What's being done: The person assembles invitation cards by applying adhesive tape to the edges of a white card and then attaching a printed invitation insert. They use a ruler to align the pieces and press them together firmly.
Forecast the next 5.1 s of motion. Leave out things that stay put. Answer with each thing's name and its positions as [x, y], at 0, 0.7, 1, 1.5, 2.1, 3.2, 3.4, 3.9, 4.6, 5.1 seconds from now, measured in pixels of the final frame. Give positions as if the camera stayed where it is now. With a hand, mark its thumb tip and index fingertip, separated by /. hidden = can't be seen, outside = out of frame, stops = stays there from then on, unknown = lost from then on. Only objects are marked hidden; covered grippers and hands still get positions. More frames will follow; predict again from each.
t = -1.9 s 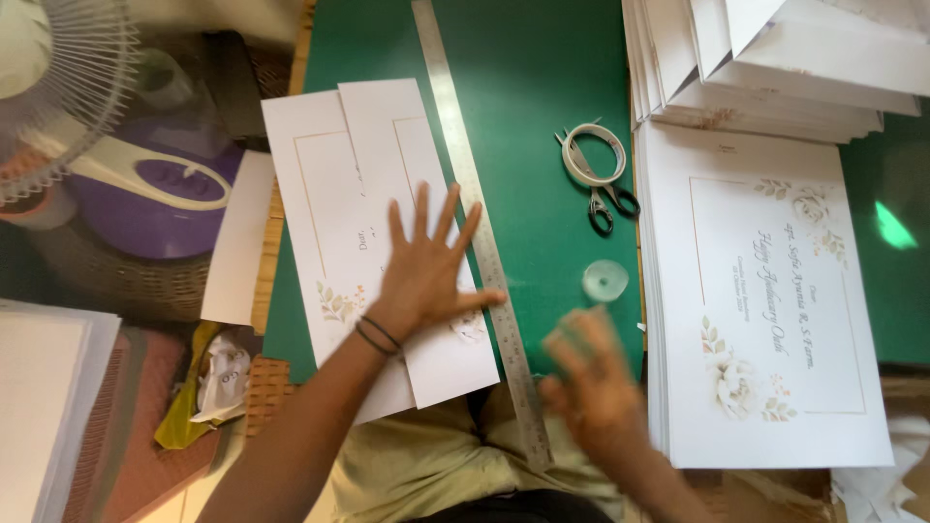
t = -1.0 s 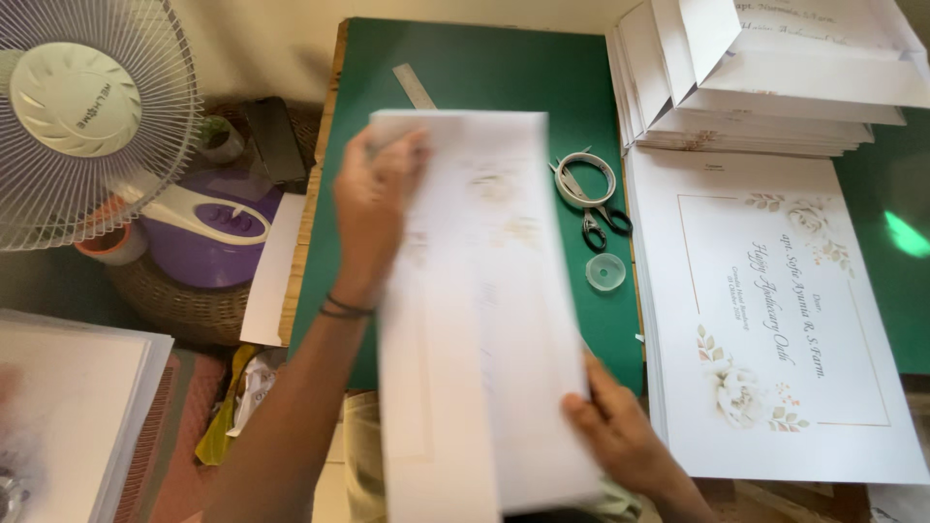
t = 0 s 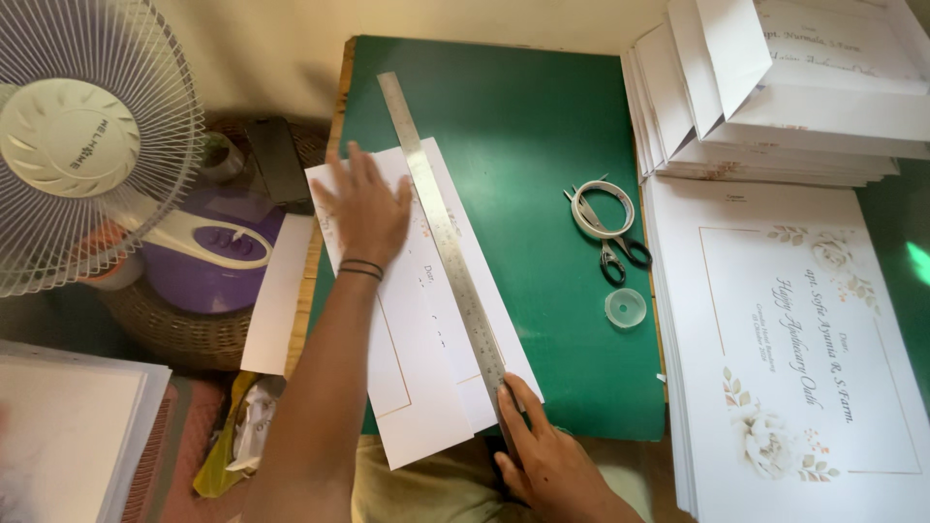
long steel ruler: [453, 269] [459, 278] [457, 270] [454, 263] [453, 258] [471, 269] [473, 267] [470, 273] [479, 237] [468, 255]
left hand: [409, 177]/[368, 147] [441, 198]/[410, 152] [441, 196]/[410, 150] [442, 197]/[409, 152] [445, 189]/[410, 150] [477, 296]/[440, 195] [474, 293]/[445, 195] [476, 297]/[437, 188] [490, 308]/[486, 235] [486, 309]/[462, 225]
right hand: [497, 458]/[502, 390] [502, 432]/[514, 397] [504, 430]/[515, 394] [501, 433]/[516, 374] [503, 428]/[513, 378] [501, 220]/[481, 210] [441, 114]/[437, 117] [527, 485]/[543, 393] [555, 446]/[548, 385] [597, 345]/[601, 310]

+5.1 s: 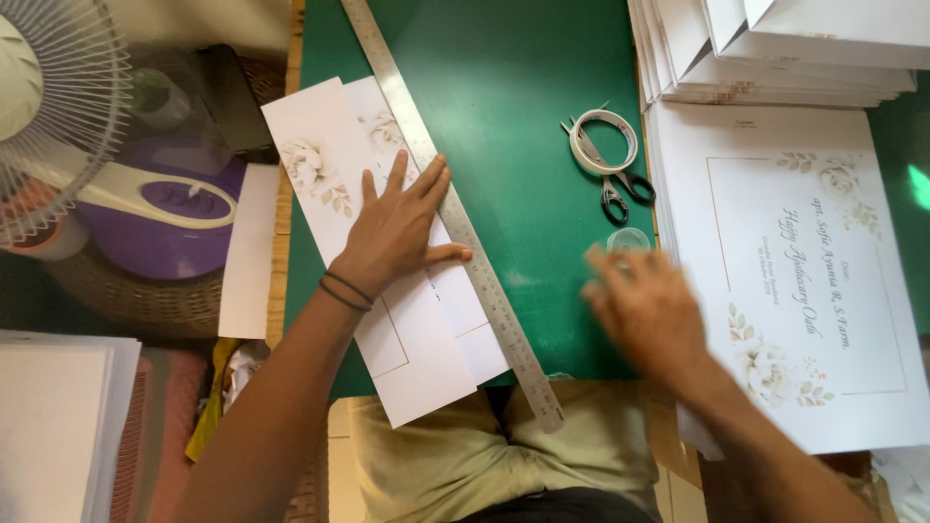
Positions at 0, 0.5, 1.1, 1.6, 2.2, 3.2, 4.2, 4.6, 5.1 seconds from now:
folded floral printed paper: [392, 250] [387, 237] [396, 239] [395, 235] [464, 297] outside stops
long steel ruler: [449, 203] [438, 215] [449, 219] [500, 190] stops
small clear plastic tape core: [628, 245] [470, 193] [475, 217] [599, 215] stops
left hand: [471, 261]/[440, 169] [470, 282]/[432, 187] [476, 285]/[435, 187] [510, 288]/[474, 191] [550, 470]/[550, 409] [498, 391]/[489, 335] [496, 387]/[485, 324] stops
right hand: [590, 294]/[594, 256] [486, 230]/[474, 217] [493, 246]/[487, 228] [536, 426]/[519, 407] [549, 420]/[559, 459] [715, 477]/[677, 431] [727, 475]/[703, 446] [728, 479]/[708, 443] [734, 461]/[724, 435]

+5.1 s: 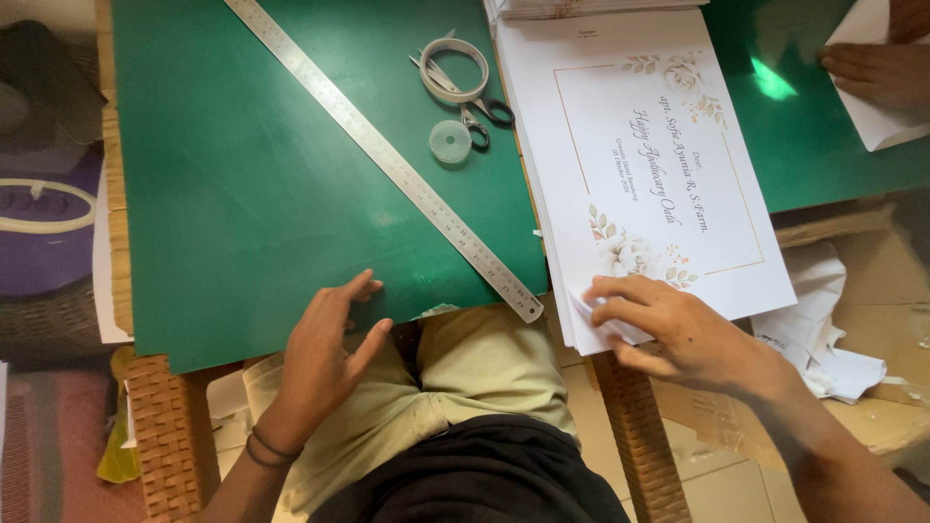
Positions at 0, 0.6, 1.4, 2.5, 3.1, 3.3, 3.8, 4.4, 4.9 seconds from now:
white adhesive tape roll: [453, 70] [453, 70] [452, 67] [430, 308] [460, 351] [476, 342] [474, 337] stops
pair of white floral invitation sheets: [650, 170] [763, 219] [225, 363] [231, 309] [230, 331] [226, 321] [234, 312] [228, 317] [225, 316]
left hand: [388, 323]/[370, 271] [389, 326]/[377, 271] outside [11, 308]/outside [257, 108]/[264, 104] [280, 100]/[280, 96] [288, 100]/[285, 97] [291, 101]/[288, 104] [292, 102]/[282, 104]
right hand: [615, 343]/[603, 322] [730, 305]/[714, 256] [446, 94]/[452, 80] [455, 357]/[444, 341] [461, 356]/[465, 330] [466, 348]/[460, 329] [471, 342]/[464, 326] stops

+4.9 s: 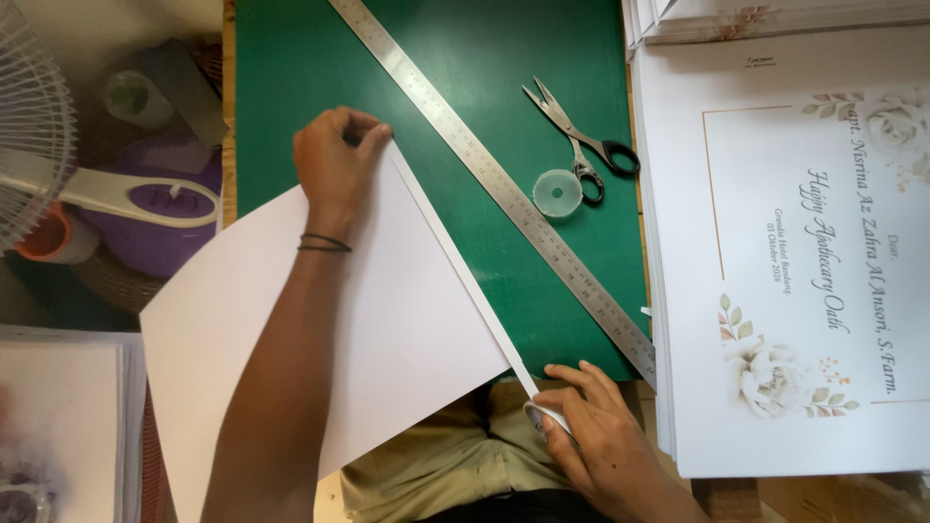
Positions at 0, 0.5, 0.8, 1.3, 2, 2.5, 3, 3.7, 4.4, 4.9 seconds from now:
small clear plastic tape core: [557, 192] [557, 192] [557, 192] [557, 192] [547, 176] [599, 65] stops
white adhesive tape roll: [549, 423] [547, 417] [540, 407] [552, 401] [536, 378] [541, 363] [540, 361] [537, 349] [544, 396] [604, 321]
black-handled scissors: [575, 135] [575, 135] [575, 135] [575, 135] [575, 135] [564, 154] [544, 209] [572, 335] [546, 163] [535, 160]
pair of white floral invitation sheets: [312, 337] [315, 335] [312, 332] [317, 340] [304, 362] [307, 366] [310, 358] stops
left hand: [387, 129]/[376, 132] [383, 129]/[367, 120] [386, 128]/[368, 123] [525, 419]/[539, 374] [510, 352]/[507, 346] [510, 341]/[500, 353] [511, 343]/[497, 353] [508, 335]/[491, 340] [522, 368]/[520, 352] [522, 393]/[522, 347]
right hand: [547, 421]/[540, 405] [544, 417]/[537, 408] [537, 415]/[530, 391] [555, 413]/[542, 394] [545, 209]/[522, 152] [581, 193]/[584, 135] [568, 242]/[547, 199] [620, 328]/[585, 306] [560, 209]/[574, 175] [568, 384]/[561, 369]

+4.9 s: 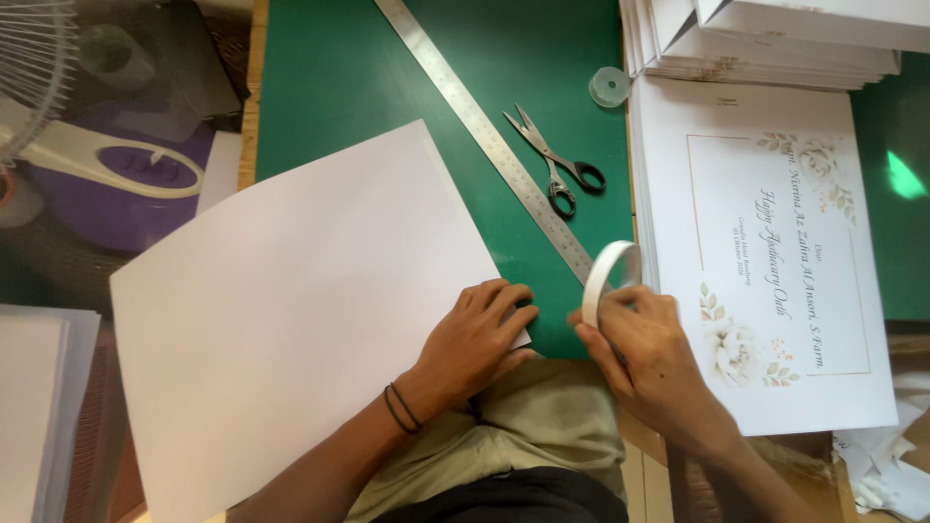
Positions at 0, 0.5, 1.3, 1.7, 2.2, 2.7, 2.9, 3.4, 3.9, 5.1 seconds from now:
white adhesive tape roll: [612, 286] [546, 333] [544, 383] [554, 369] [548, 365] [547, 368] [546, 369] [546, 366] [540, 355] [535, 344]
pair of white floral invitation sheets: [308, 312] [317, 310] [315, 313] [320, 305] [327, 302] [325, 303] [320, 305] [318, 304] [316, 304] [315, 312]
left hand: [527, 356]/[532, 312] [494, 369]/[496, 338] [430, 139]/[427, 139] [424, 125]/[419, 125] [424, 121]/[419, 121] [424, 125]/[418, 125] [420, 120]/[412, 119] [414, 114]/[400, 117] [423, 134]/[408, 113] [521, 312]/[509, 317]
right hand: [579, 340]/[569, 330] [540, 384]/[528, 362] [534, 396]/[535, 368] [542, 381]/[536, 356] [538, 375]/[532, 357] [539, 372]/[536, 358] [540, 372]/[537, 358] [539, 373]/[534, 359] [534, 376]/[526, 350] [586, 206]/[581, 172]

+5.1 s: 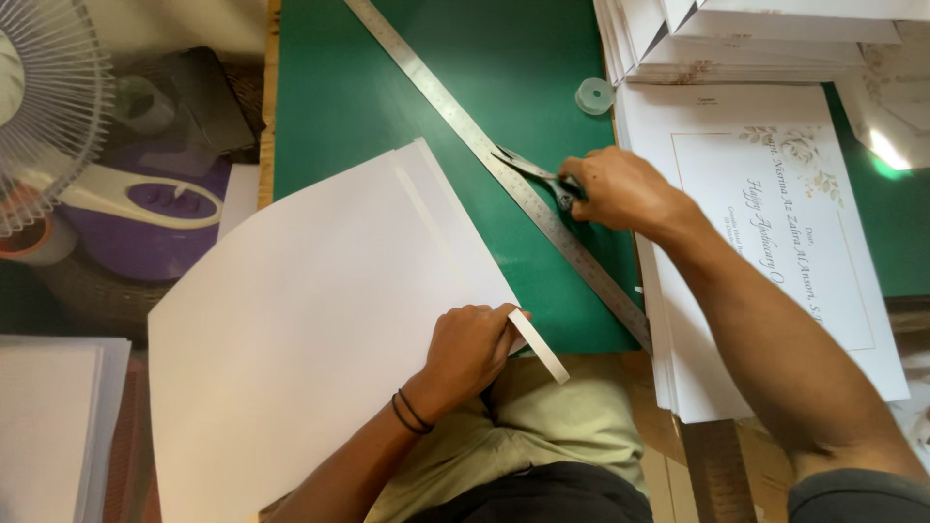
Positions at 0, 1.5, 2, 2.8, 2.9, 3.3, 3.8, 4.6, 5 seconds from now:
white adhesive tape roll: [539, 347] [534, 197] [580, 128] stops
pair of white floral invitation sheets: [327, 337] [316, 343] [330, 339] [332, 309] [338, 313] [449, 306] [486, 339] [544, 453] outside
left hand: [523, 319]/[513, 325] [488, 297]/[480, 272] [478, 404]/[474, 326] [214, 458]/[222, 445] [222, 463]/[223, 450] [174, 440]/[118, 393] [208, 387]/[155, 303] [231, 507]/[74, 505] outside
right hand: [576, 211]/[568, 180] [543, 238]/[549, 243] [487, 283]/[465, 254] [485, 459]/[483, 469] [430, 454]/[414, 467] [551, 272]/[537, 259] [685, 331]/[667, 298] [868, 423]/[883, 348] outside

